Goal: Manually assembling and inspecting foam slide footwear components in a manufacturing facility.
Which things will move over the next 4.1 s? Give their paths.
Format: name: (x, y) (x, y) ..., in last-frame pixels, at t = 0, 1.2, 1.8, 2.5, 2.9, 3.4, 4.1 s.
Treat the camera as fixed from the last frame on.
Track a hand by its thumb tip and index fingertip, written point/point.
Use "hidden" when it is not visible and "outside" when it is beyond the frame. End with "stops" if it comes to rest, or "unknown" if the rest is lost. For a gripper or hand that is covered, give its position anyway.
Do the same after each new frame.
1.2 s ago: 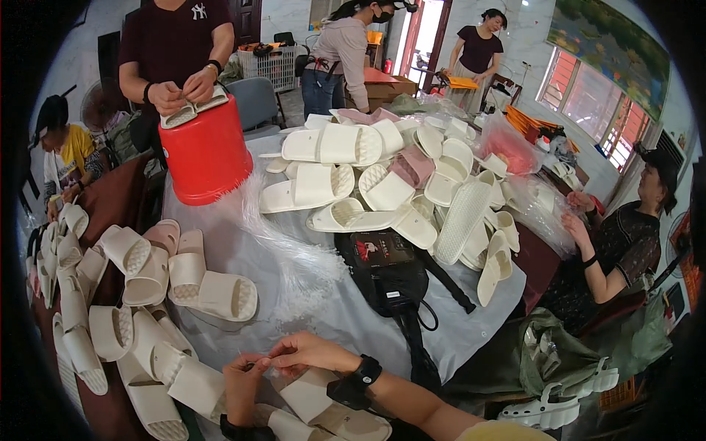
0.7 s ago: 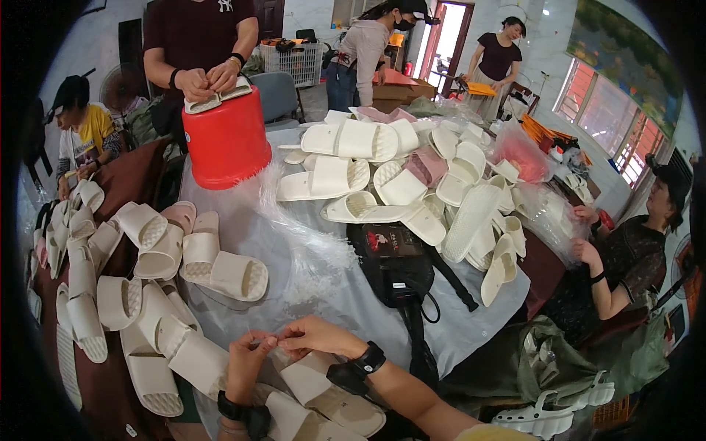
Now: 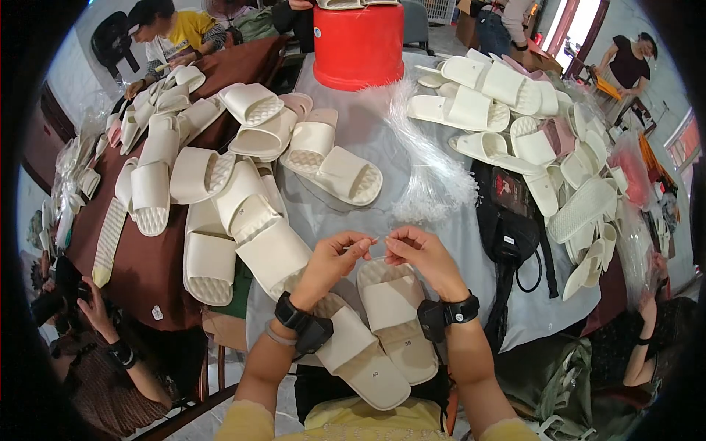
left hand: (366, 241)/(372, 242) (378, 249)/(378, 251) stops

